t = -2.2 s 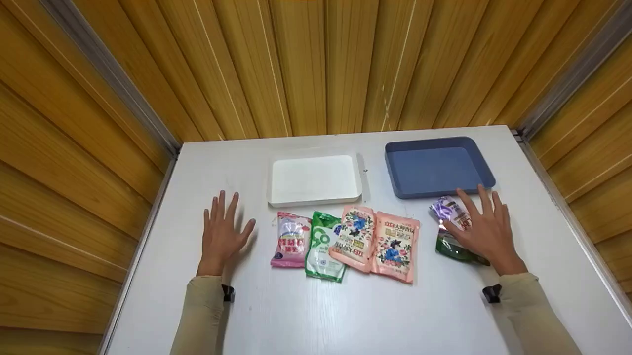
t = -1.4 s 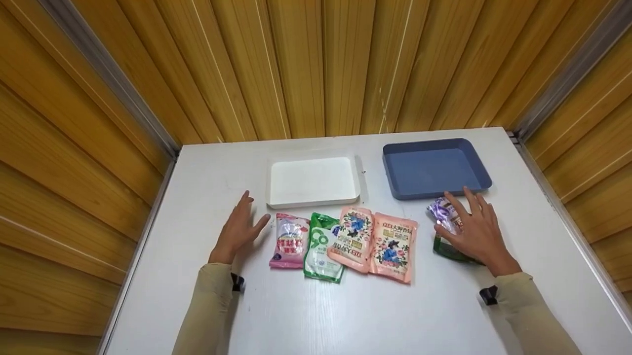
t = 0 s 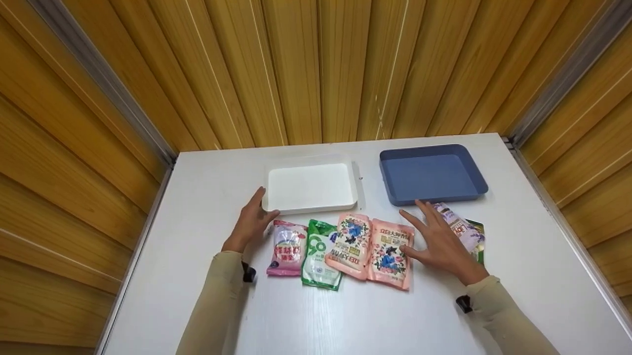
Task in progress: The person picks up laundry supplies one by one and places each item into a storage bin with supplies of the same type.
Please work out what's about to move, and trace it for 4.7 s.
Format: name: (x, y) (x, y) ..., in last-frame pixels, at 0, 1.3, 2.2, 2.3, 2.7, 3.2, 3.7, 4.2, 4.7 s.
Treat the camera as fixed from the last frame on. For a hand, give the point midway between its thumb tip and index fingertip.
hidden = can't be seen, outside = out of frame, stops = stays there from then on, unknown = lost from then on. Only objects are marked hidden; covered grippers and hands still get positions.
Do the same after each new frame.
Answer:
right hand: (406, 233) (383, 259) (382, 262) (382, 261) (381, 261) (381, 255) stops

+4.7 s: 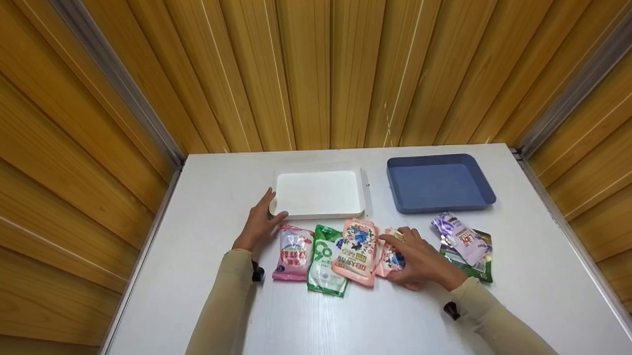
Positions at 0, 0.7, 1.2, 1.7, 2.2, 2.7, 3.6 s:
peach floral detergent pouch: (398, 257) (399, 250) (394, 240) (384, 219) (373, 207) (362, 197) (347, 188)
right hand: (389, 260) (390, 255) (386, 244) (377, 224) (366, 213) (355, 204) (340, 195)

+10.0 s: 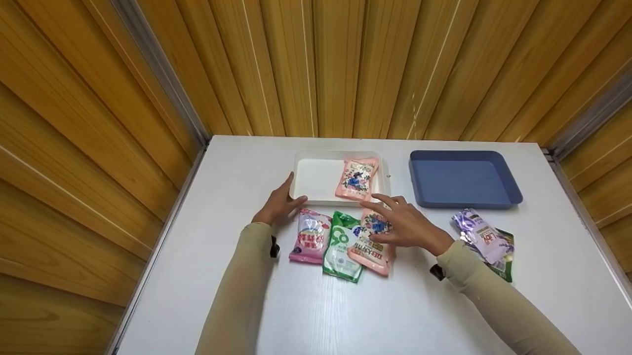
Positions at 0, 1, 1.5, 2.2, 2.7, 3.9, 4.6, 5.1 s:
right hand: (371, 225) (370, 252) (371, 254) (370, 254) (370, 254) (374, 249) stops

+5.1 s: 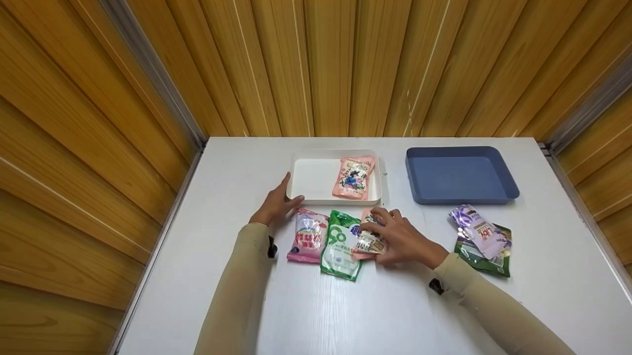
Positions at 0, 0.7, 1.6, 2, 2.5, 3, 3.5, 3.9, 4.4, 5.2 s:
peach floral detergent pouch: (373, 236) (374, 235) (375, 233) (375, 232) (374, 231) (373, 229) (372, 227) (371, 224) (369, 215) (364, 200)
right hand: (372, 246) (374, 245) (375, 244) (374, 243) (372, 243) (370, 241) (369, 238) (372, 235) (370, 224) (364, 208)

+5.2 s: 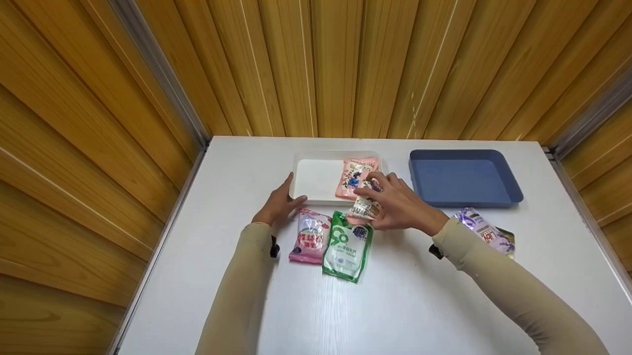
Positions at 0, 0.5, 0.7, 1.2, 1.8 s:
peach floral detergent pouch: (367, 201) (365, 194) (365, 189) (364, 183) (361, 176)
right hand: (367, 210) (366, 202) (366, 199) (366, 193) (362, 186)

